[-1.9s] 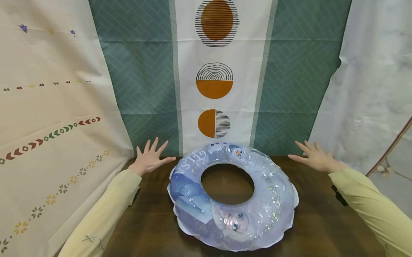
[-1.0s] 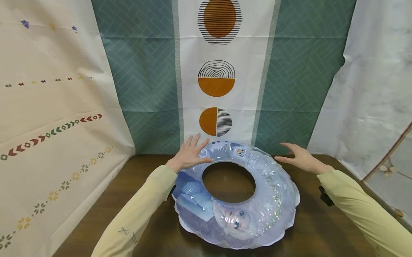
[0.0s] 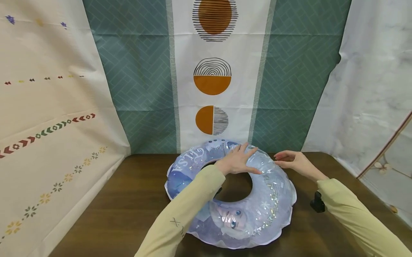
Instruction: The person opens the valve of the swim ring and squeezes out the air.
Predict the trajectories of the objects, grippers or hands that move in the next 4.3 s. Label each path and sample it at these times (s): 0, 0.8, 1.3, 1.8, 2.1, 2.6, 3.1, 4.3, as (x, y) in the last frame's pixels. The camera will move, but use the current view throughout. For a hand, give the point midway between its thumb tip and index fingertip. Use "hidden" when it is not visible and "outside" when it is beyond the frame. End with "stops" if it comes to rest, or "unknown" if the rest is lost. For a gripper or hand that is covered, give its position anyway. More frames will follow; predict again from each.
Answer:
left hand: (258, 160) (270, 173) (270, 175) unknown
right hand: (275, 161) (274, 165) (273, 166) (274, 166) (275, 166) (275, 166) (278, 163) (276, 152)

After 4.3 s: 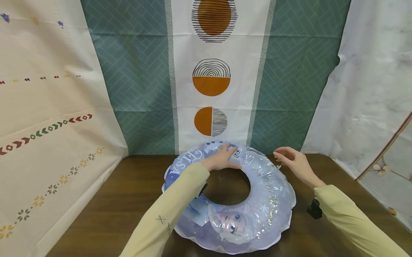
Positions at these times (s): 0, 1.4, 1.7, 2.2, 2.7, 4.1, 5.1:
left hand: (238, 157) (195, 164) stops
right hand: (275, 153) (201, 232) (201, 234) (201, 236) unknown

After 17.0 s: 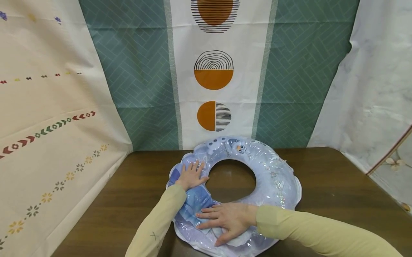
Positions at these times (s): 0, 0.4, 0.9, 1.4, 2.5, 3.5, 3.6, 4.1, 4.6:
right hand: (205, 236) (204, 236) (207, 214) (210, 156) (227, 154) (226, 159) stops

